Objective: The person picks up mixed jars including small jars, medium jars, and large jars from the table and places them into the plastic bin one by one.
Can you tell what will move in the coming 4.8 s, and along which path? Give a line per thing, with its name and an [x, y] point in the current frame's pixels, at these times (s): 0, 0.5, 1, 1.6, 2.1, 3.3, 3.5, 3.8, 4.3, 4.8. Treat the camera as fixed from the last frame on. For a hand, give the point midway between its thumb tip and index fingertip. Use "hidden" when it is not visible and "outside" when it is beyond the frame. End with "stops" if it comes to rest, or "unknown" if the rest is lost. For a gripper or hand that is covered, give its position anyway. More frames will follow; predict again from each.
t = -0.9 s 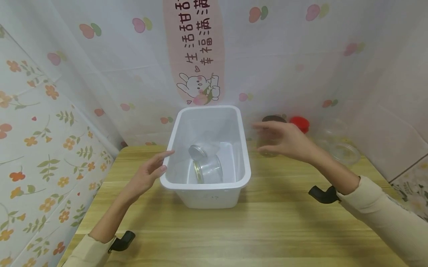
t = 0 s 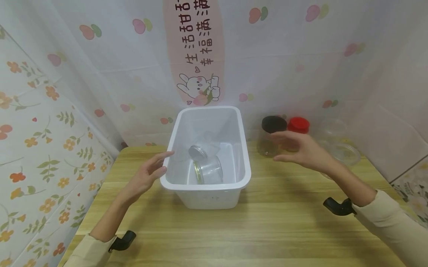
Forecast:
clear jar with teal label: [341, 158] [341, 158] [341, 158] [341, 158] [341, 158] [341, 158] [341, 158] [341, 158] [341, 158] [331, 162]
right hand: [275, 149] [283, 151] [292, 153] [303, 153] [316, 151] [345, 140] [349, 141] [355, 139] [352, 146] [348, 153]

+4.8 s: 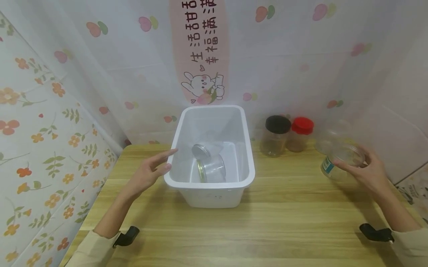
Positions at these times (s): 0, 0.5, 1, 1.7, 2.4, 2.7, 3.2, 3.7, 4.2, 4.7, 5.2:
clear jar with teal label: [341, 162] [339, 162] [339, 160] [331, 159] [328, 158] [325, 157] [321, 155] [322, 155] [314, 152] [309, 149] [304, 148]
right hand: [353, 154] [352, 156] [352, 153] [344, 150] [337, 148] [334, 147] [330, 145] [329, 143] [322, 141] [317, 139] [310, 139]

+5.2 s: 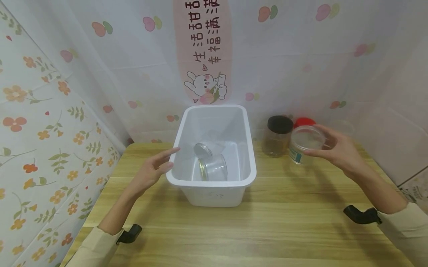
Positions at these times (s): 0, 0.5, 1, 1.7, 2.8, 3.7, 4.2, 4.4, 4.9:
clear jar with teal label: [305, 147] [299, 144] [295, 142] [288, 139] [279, 134] [269, 127] [267, 124] [265, 123] [257, 115]
right hand: [312, 139] [306, 137] [300, 135] [295, 132] [283, 127] [273, 119] [270, 117] [268, 115] [261, 108]

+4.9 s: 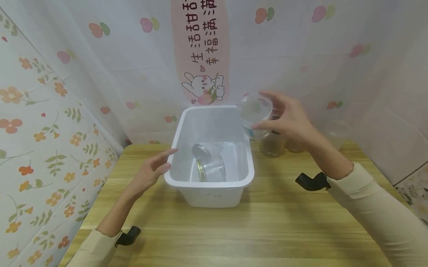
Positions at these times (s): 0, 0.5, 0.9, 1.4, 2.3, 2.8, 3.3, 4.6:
clear jar with teal label: [255, 116] [246, 116] [240, 117] [233, 121] [223, 127] [221, 131] [218, 135] [221, 177]
right hand: [258, 108] [249, 109] [242, 110] [233, 112] [220, 119] [217, 123] [212, 128] [226, 126]

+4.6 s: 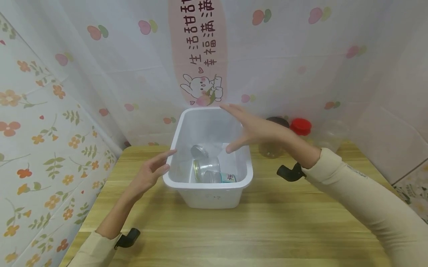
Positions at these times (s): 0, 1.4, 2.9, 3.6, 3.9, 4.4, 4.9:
right hand: [224, 127] [272, 149] [293, 159] [303, 160] [308, 159] [320, 156] [334, 151]

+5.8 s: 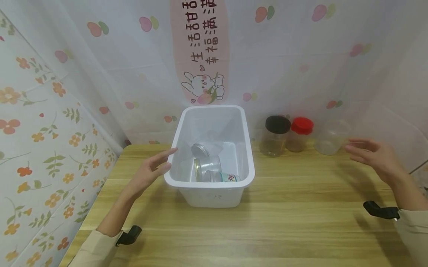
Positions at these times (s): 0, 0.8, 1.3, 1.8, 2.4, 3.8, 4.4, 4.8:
frosted translucent plastic jar: [333, 137] [333, 137] [333, 137] [334, 137] [334, 138] [338, 141] stops
right hand: [351, 146] [353, 128] [345, 125] [344, 127] [346, 128] [351, 130] stops

